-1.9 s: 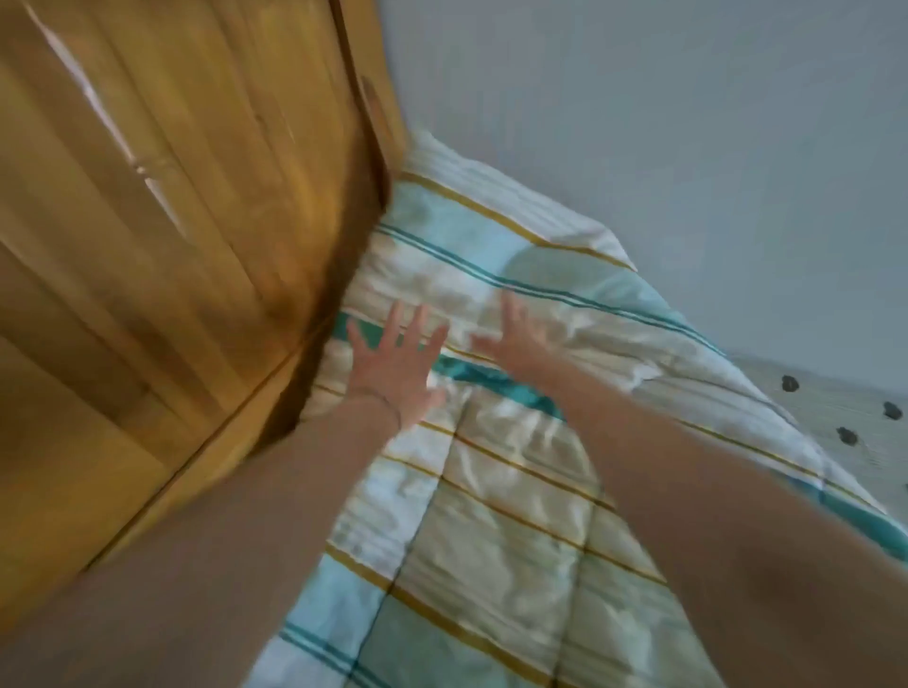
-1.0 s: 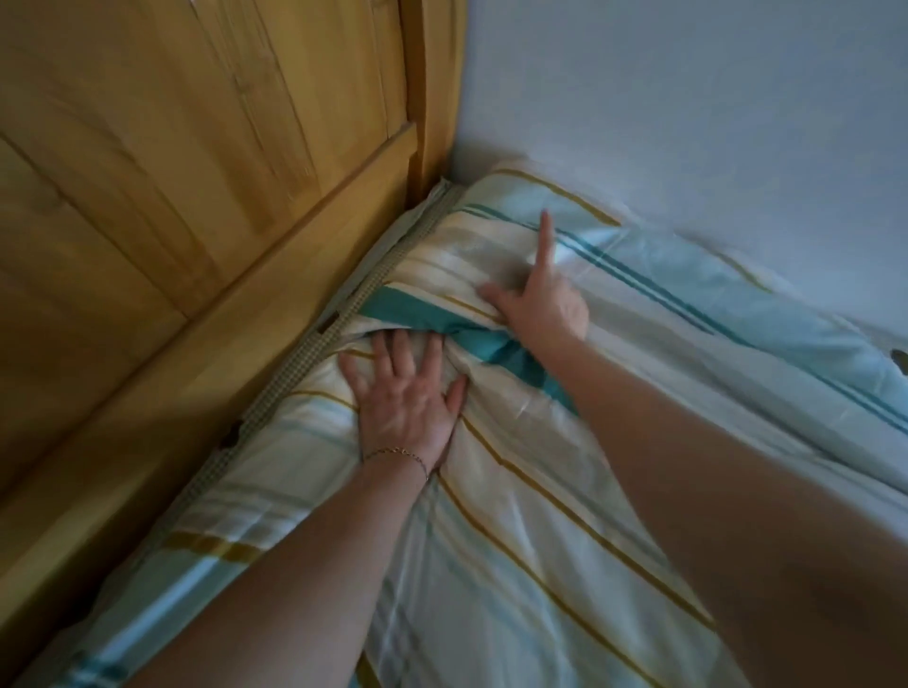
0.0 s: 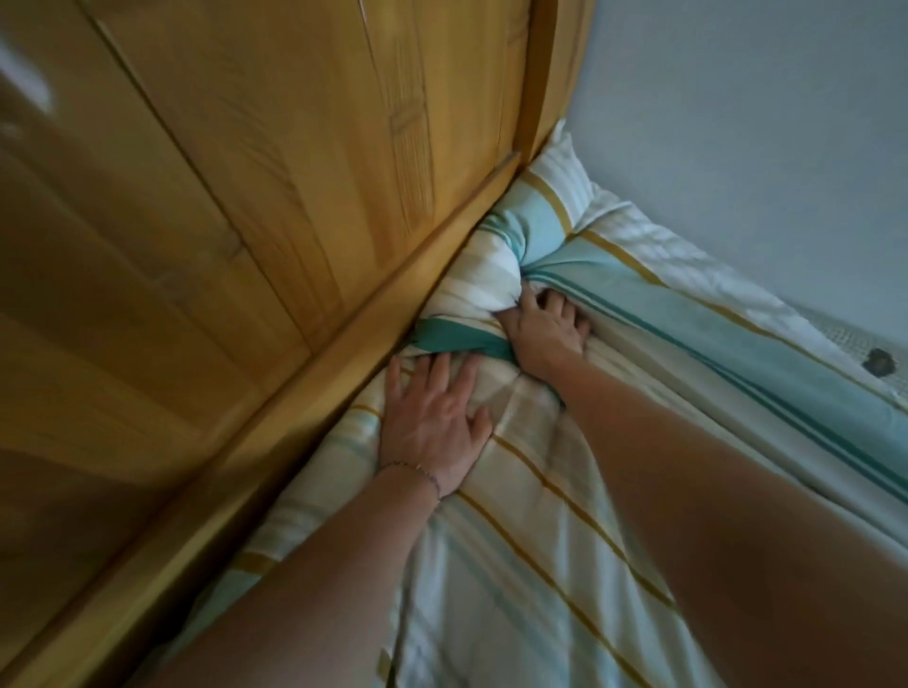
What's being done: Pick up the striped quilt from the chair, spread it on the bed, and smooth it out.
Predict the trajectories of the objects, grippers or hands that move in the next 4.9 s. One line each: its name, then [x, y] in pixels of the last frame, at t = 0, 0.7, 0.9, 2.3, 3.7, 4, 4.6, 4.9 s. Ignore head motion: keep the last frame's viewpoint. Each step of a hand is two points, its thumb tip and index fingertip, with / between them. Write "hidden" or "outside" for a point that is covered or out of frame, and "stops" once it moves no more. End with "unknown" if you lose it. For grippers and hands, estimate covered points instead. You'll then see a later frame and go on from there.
striped quilt: [546, 475] [602, 548] [628, 661] outside outside outside outside outside
left hand: [485, 402]/[474, 348] [489, 408]/[466, 362] [523, 464]/[494, 411] outside [890, 458]/outside outside outside outside
right hand: [500, 304]/[522, 279] [602, 424]/[607, 378] [631, 517]/[616, 453] outside outside outside outside outside

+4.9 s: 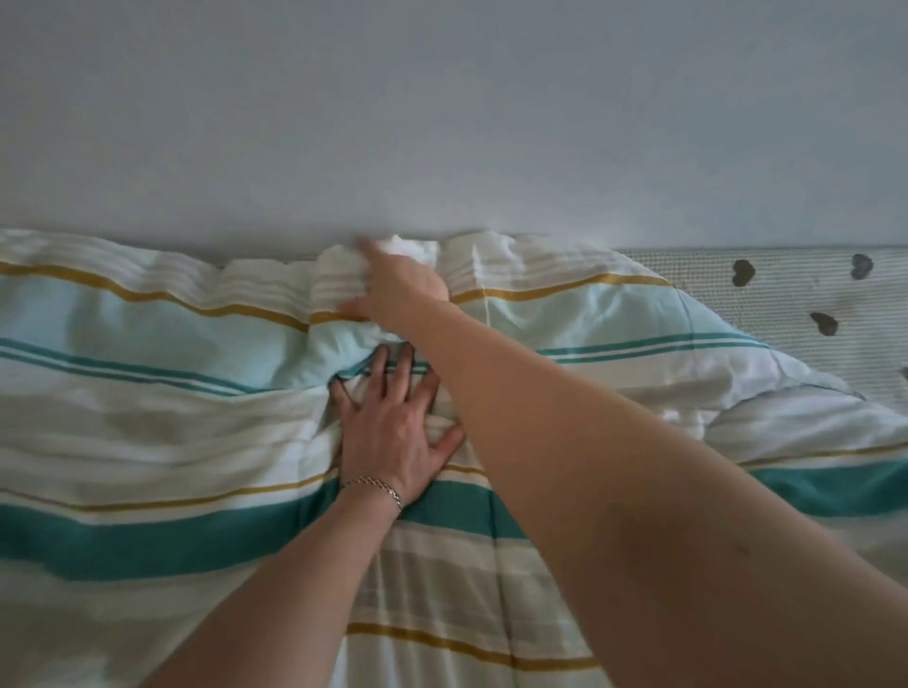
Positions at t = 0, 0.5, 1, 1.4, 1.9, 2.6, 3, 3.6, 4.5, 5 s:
striped quilt: [433, 489] [437, 480] [382, 538] [365, 511] [374, 469] [348, 469] [290, 477] [431, 562] outside outside
left hand: [451, 414]/[427, 369] [456, 407]/[422, 352] [404, 433]/[406, 383] [267, 360]/[222, 326] [146, 313]/[152, 252] [77, 282]/[77, 285] [435, 442]/[396, 390] [449, 441]/[413, 392] outside outside
right hand: [353, 295]/[361, 243] [401, 316]/[405, 280] [461, 355]/[465, 312] [463, 352]/[466, 312] [462, 349]/[466, 310] [462, 347]/[463, 311] [463, 348]/[467, 312] [458, 539]/[459, 464] outside outside

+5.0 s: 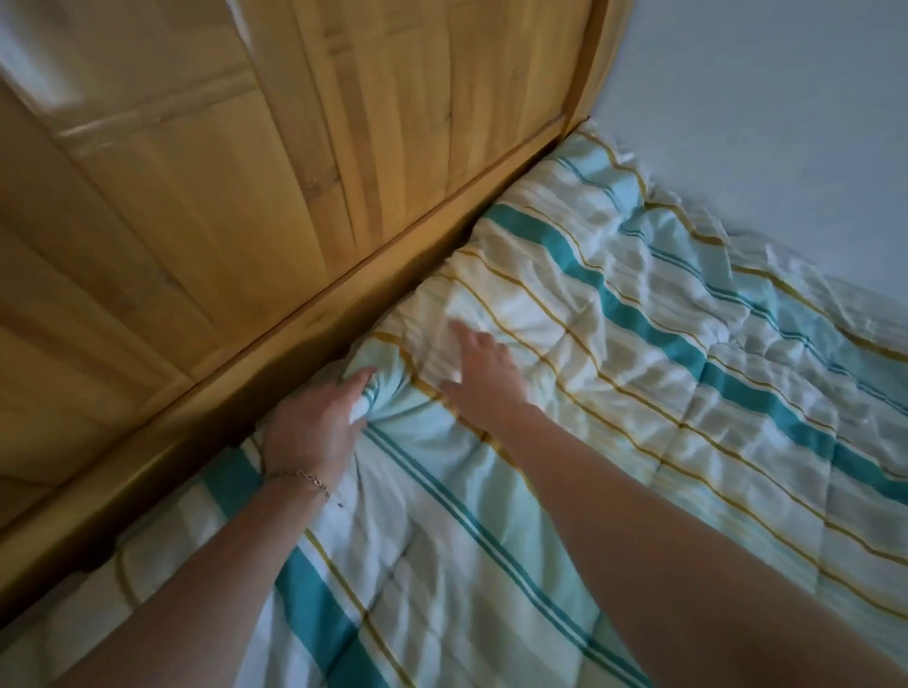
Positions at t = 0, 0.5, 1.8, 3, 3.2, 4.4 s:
striped quilt: [553, 426] [508, 400] [495, 431] outside outside outside
left hand: [362, 420]/[366, 365] [409, 441]/[391, 382] [414, 494]/[399, 384] outside outside outside
right hand: [450, 373]/[454, 317] [391, 376]/[401, 331] [412, 398]/[426, 349] [105, 594]/[107, 582] [94, 631]/[113, 560] outside

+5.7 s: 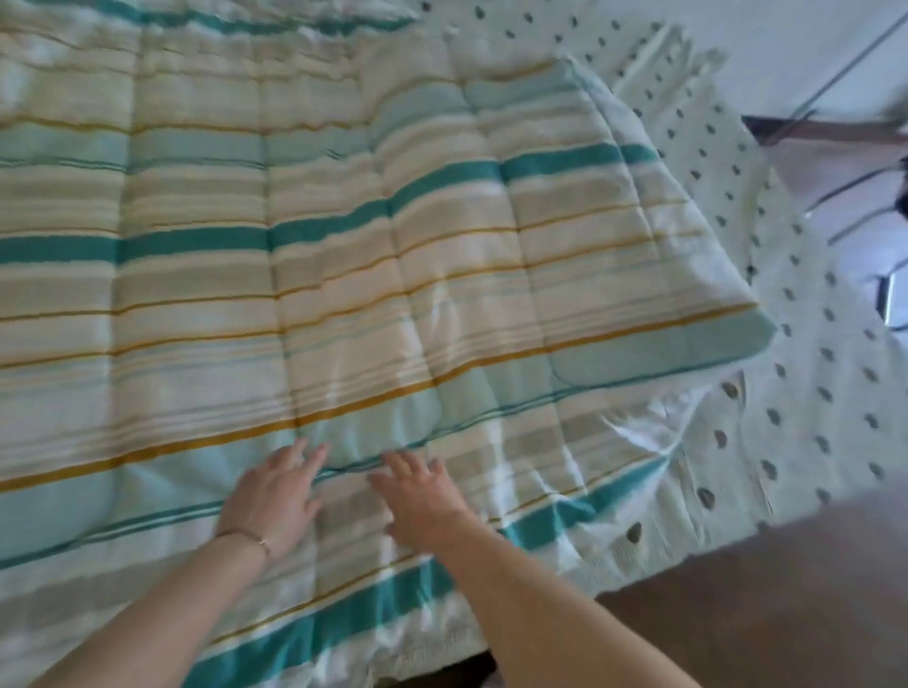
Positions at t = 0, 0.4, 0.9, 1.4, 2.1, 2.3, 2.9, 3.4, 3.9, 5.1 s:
striped quilt: [340, 298] [456, 339] [520, 316] [614, 206] [629, 218] [630, 207] [559, 203] [488, 200] [551, 209] [748, 283]
left hand: [320, 490]/[325, 432] [569, 568]/[530, 508] [561, 571]/[537, 555] [690, 297]/[686, 281] [691, 272]/[675, 266] [661, 239]/[646, 243] unknown
right hand: [391, 517]/[372, 465] [586, 533]/[559, 459] [607, 516]/[599, 498] [786, 321]/[772, 326] [715, 283]/[710, 285] [744, 287]/[740, 294] unknown

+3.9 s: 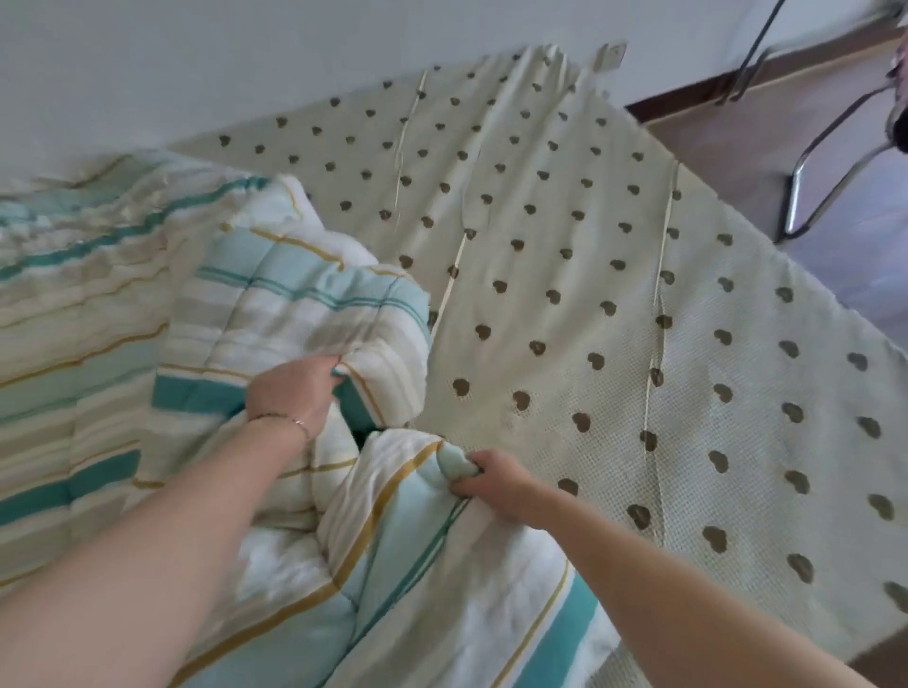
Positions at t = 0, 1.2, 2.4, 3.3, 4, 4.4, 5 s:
striped quilt: [241, 426] [605, 377] [531, 439] [582, 457] [690, 445] [722, 406] [744, 376]
left hand: [334, 365]/[339, 365] [705, 421]/[681, 369] [652, 568]/[641, 526] outside [837, 587]/[819, 600] outside outside/[892, 364]
right hand: [454, 491]/[453, 485] [814, 480]/[803, 453] [738, 558]/[699, 512] [762, 681]/[722, 633] outside outside outside

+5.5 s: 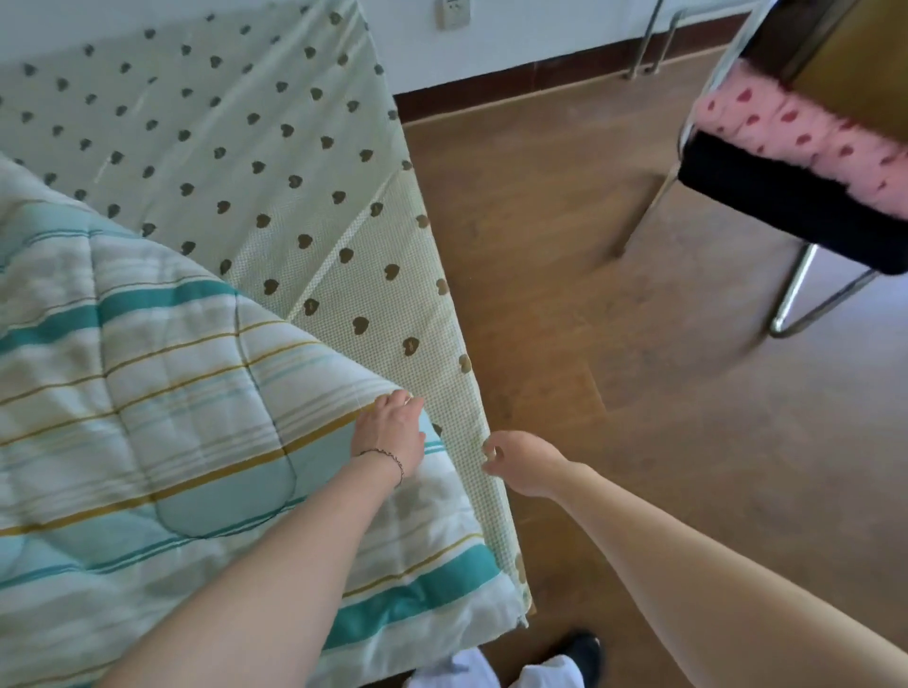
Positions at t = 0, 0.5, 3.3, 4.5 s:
striped quilt: [199, 440] [165, 434] [20, 425] [163, 420]
left hand: [422, 423]/[423, 395] [358, 372]/[350, 371] [291, 388]/[280, 402] [441, 580]/[423, 568]
right hand: [483, 462]/[483, 445] [384, 396]/[384, 408] [241, 254]/[234, 263] [446, 459]/[424, 450]

